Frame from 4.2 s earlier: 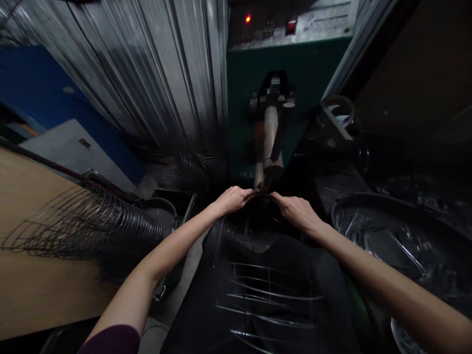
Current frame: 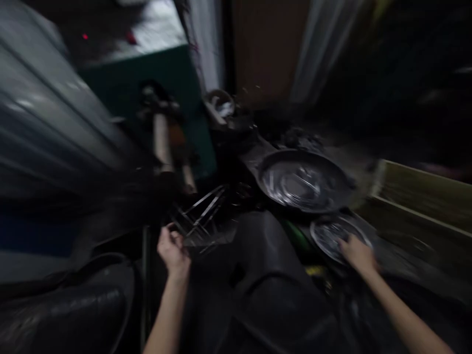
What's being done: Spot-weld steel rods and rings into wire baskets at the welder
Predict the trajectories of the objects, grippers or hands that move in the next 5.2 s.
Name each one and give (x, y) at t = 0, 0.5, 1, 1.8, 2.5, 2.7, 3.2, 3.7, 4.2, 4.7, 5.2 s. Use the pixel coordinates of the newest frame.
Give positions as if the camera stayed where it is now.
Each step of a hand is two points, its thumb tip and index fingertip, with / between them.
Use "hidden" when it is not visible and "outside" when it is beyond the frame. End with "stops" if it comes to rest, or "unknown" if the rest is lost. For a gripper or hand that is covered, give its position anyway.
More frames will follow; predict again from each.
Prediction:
wire basket: (195, 218) (175, 226) (170, 226) (165, 228) (169, 223) (164, 225) (178, 233) (189, 227) (199, 221) (178, 229) (168, 228)
short steel rod: hidden (216, 210) (189, 205) (185, 202) hidden hidden hidden hidden hidden hidden hidden
short steel rod: hidden hidden hidden hidden hidden hidden hidden hidden hidden (239, 208) (188, 205)
left hand: (163, 226)/(171, 227) (145, 236)/(157, 229) (143, 236)/(156, 231) (136, 233)/(152, 230) (132, 226)/(146, 224) (132, 228)/(147, 227) (162, 259)/(169, 251) unknown
right hand: (337, 234)/(334, 234) (214, 211)/(219, 210) (188, 206)/(195, 205) (185, 205)/(192, 202) (198, 206)/(204, 204) (179, 240)/(185, 241) (189, 232)/(192, 234) (236, 247)/(231, 242) (328, 233)/(329, 234) (239, 210)/(242, 208) (187, 207)/(195, 207)

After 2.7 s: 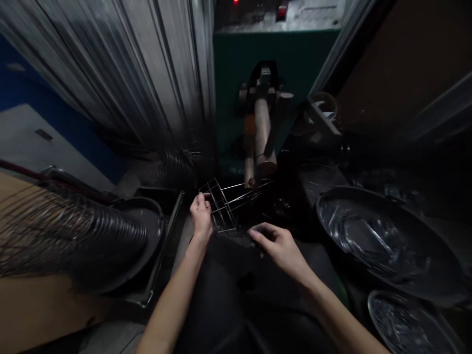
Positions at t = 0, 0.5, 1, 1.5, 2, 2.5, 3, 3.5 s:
wire basket: (227, 205) (234, 218) (245, 218) (255, 217) (237, 215) (231, 209) stops
short steel rod: hidden hidden hidden hidden (310, 230) (261, 199) (259, 196) (260, 195)
left hand: (203, 193)/(210, 197) (213, 232)/(217, 228) unknown
right hand: (253, 230)/(252, 233) (248, 224)/(247, 226) (283, 264)/(276, 255) (402, 319)/(401, 320) (312, 232)/(312, 231) (264, 201)/(264, 203) (260, 197)/(265, 199) (259, 194)/(264, 195)

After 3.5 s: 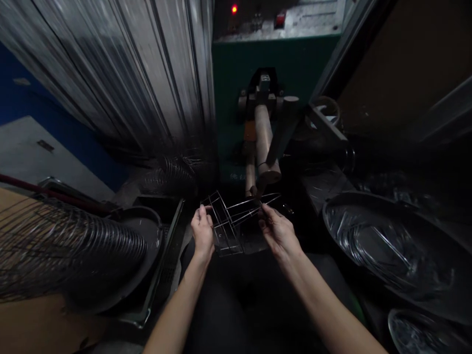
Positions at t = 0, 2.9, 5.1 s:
wire basket: (232, 218) (179, 259) hidden
left hand: (202, 203)/(210, 208) (94, 228)/(123, 238) (314, 230)/(324, 237)
right hand: (260, 203)/(265, 204) (248, 304)/(267, 234) (337, 199)/(313, 208)

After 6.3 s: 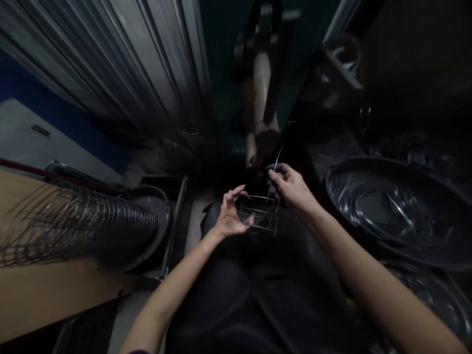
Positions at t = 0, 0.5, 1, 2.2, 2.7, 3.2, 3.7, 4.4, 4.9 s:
wire basket: (260, 212) (255, 189) (257, 183) (258, 189) (258, 189) (258, 189) (258, 189) (250, 188) (249, 185)
U-shaped wire handle: (275, 169) (261, 167) (264, 162) (263, 168) (263, 168) (263, 168) (263, 168) hidden hidden
U-shaped wire handle: hidden hidden hidden hidden hidden (446, 186) (304, 151) (264, 166) (258, 163)
left hand: (252, 216)/(241, 187) (248, 194)/(235, 165) (245, 187)/(232, 156) (239, 190)/(229, 159) (235, 223)/(230, 208) (391, 234)/(392, 211) (267, 208)/(268, 194) (235, 183)/(221, 158) (231, 180)/(218, 156)
right hand: (266, 170)/(268, 170) (256, 151)/(262, 155) (255, 147)/(259, 149) (334, 171)/(330, 170) (387, 217)/(384, 218) outside/(465, 164) (301, 165)/(293, 174) (262, 140)/(265, 143) (256, 141)/(261, 143)

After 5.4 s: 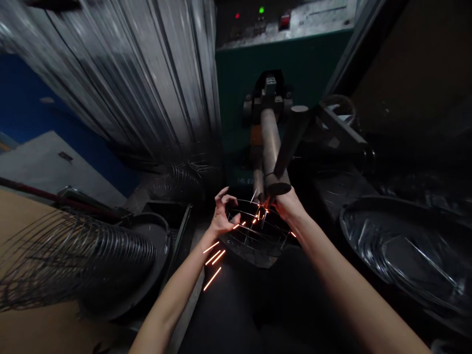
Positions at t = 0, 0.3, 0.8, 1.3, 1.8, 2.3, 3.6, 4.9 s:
wire basket: (257, 228) (261, 228) (303, 319) (288, 337) (284, 330) (278, 333) (270, 232) (267, 227)
left hand: (240, 215)/(227, 189) (242, 215)/(232, 189) (263, 297)/(248, 243) (299, 271)/(301, 260) (314, 274)/(302, 270) (299, 275)/(294, 271) (258, 236)/(252, 217) (249, 221)/(244, 201)
right hand: (268, 179)/(267, 181) (273, 172)/(276, 174) (351, 268)/(351, 274) (283, 225)/(273, 212) (294, 279)/(286, 269) (283, 307)/(278, 309) (273, 194)/(280, 196) (275, 184)/(283, 190)

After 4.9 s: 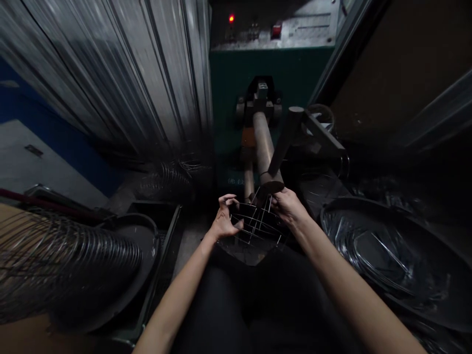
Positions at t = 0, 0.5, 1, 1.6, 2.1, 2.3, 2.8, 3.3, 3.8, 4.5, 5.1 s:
wire basket: (258, 226) (251, 224) (259, 225) (278, 279) outside outside (271, 353) (267, 326) (267, 319) (253, 315) (301, 348)
left hand: (241, 221)/(236, 202) (235, 216)/(228, 197) (239, 221)/(237, 198) (271, 259)/(272, 269) (264, 273)/(263, 289) (258, 270)/(259, 263) (252, 231)/(257, 225) (243, 214)/(245, 212) (241, 211)/(246, 208) (242, 208)/(240, 208) (214, 276)/(222, 290)
right hand: (266, 185)/(274, 191) (257, 186)/(264, 185) (272, 169)/(279, 177) (302, 289)/(288, 278) (329, 315)/(313, 298) (309, 293)/(296, 270) (288, 241)/(270, 221) (281, 222)/(264, 208) (280, 217)/(265, 207) (267, 211)/(269, 213) (347, 239)/(339, 247)

